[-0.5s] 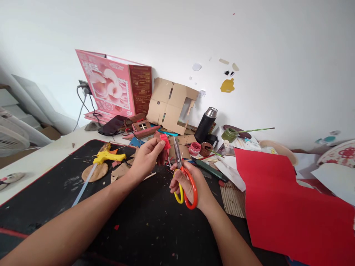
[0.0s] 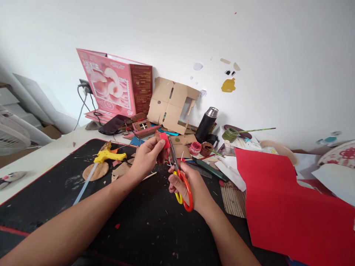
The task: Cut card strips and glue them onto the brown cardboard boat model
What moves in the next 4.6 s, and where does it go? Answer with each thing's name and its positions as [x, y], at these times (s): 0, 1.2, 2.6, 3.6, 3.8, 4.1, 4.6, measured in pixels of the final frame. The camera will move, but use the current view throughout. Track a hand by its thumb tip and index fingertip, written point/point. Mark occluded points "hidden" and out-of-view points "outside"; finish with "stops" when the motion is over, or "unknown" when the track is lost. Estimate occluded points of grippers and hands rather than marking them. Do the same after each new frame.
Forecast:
right hand: [165, 177]/[169, 173] [164, 177]/[169, 174] [166, 171]/[173, 178] [166, 172]/[172, 178] [162, 177]/[170, 178] [158, 186]/[169, 177] [162, 181]/[168, 175]

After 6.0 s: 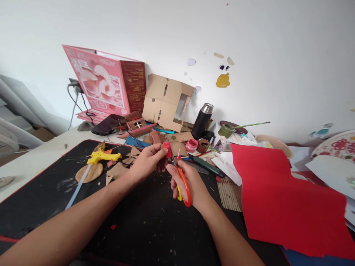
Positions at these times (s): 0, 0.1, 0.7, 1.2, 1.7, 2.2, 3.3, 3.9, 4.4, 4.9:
small red card piece: [167, 149] [167, 149] [167, 150] [167, 150] [167, 150] [163, 146] [162, 141] [165, 144] stops
left hand: [172, 149]/[166, 158] [172, 149]/[166, 158] [172, 150]/[166, 158] [172, 149]/[166, 158] [172, 149]/[166, 158] [169, 144]/[164, 154] [167, 140]/[161, 151] [170, 144]/[163, 154] stops

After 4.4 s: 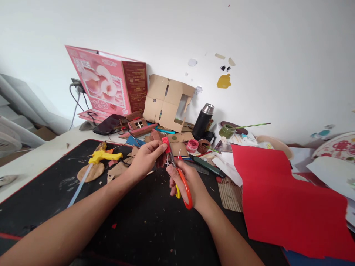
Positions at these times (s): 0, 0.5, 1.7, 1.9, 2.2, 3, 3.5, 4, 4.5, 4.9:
small red card piece: [166, 144] [166, 144] [166, 145] [166, 145] [166, 146] [165, 145] [165, 144] [169, 150] [172, 153] [172, 153]
left hand: [171, 144]/[164, 154] [171, 144]/[164, 154] [171, 145]/[165, 154] [171, 144]/[165, 154] [171, 144]/[165, 154] [170, 144]/[164, 154] [170, 144]/[164, 153] [175, 150]/[168, 159] [178, 154]/[170, 163] [178, 153]/[170, 163]
right hand: [167, 166]/[167, 172] [167, 165]/[168, 173] [167, 166]/[172, 176] [167, 165]/[172, 176] [165, 166]/[170, 175] [161, 172]/[167, 174] [157, 183]/[167, 172] [168, 164]/[169, 171] stops

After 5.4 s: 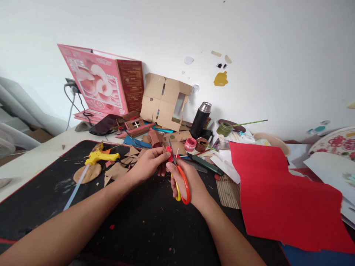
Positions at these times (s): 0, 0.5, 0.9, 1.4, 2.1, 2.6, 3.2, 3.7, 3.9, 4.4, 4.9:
small red card piece: [169, 153] [166, 148] [171, 152] [172, 153] [163, 141] [160, 138] [159, 138] [162, 141] stops
left hand: [176, 153]/[168, 162] [171, 147]/[164, 157] [175, 152]/[168, 161] [176, 153]/[170, 162] [168, 143]/[162, 153] [164, 139]/[159, 149] [164, 140]/[158, 149] [168, 144]/[160, 151] [168, 144]/[160, 151] [170, 147]/[160, 153] [170, 147]/[161, 153]
right hand: [164, 163]/[168, 173] [167, 160]/[170, 168] [169, 158]/[174, 164] [168, 160]/[173, 164] [173, 155]/[170, 162] [171, 167]/[165, 163] [165, 162]/[164, 169] [163, 165]/[163, 170] stops

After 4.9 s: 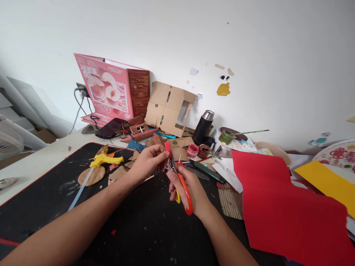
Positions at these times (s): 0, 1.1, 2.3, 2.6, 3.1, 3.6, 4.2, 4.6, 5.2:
right hand: [166, 170]/[166, 176] [166, 171]/[166, 175] [163, 172]/[169, 179] [163, 173]/[170, 179] [162, 179]/[168, 177] [156, 188]/[166, 176] [157, 187]/[166, 176] [157, 191]/[165, 176] [157, 193]/[165, 177]

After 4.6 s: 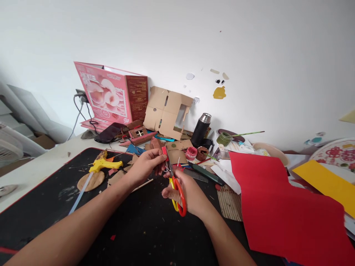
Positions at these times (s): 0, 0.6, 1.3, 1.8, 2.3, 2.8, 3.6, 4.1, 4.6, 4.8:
scissors with red and yellow handles: [175, 180] [175, 180] [176, 179] [179, 178] [179, 178] [179, 178] [179, 178] [185, 172] stops
small red card piece: [165, 152] [165, 152] [169, 158] [169, 158] [169, 158] [169, 158] [169, 159] [170, 157] [173, 160] [174, 160]
left hand: [171, 156]/[164, 162] [171, 156]/[164, 162] [176, 161]/[167, 167] [176, 162]/[168, 167] [177, 163]/[168, 168] [177, 163]/[168, 168] [177, 163]/[169, 167] [177, 161]/[168, 167] [179, 165]/[171, 170] [178, 165]/[171, 171]
right hand: [155, 194]/[164, 179] [156, 196]/[164, 181] [162, 180]/[165, 180] [167, 172]/[166, 178] [167, 172]/[168, 181] [166, 172]/[168, 182] [165, 173]/[170, 184] [173, 165]/[176, 173] stops

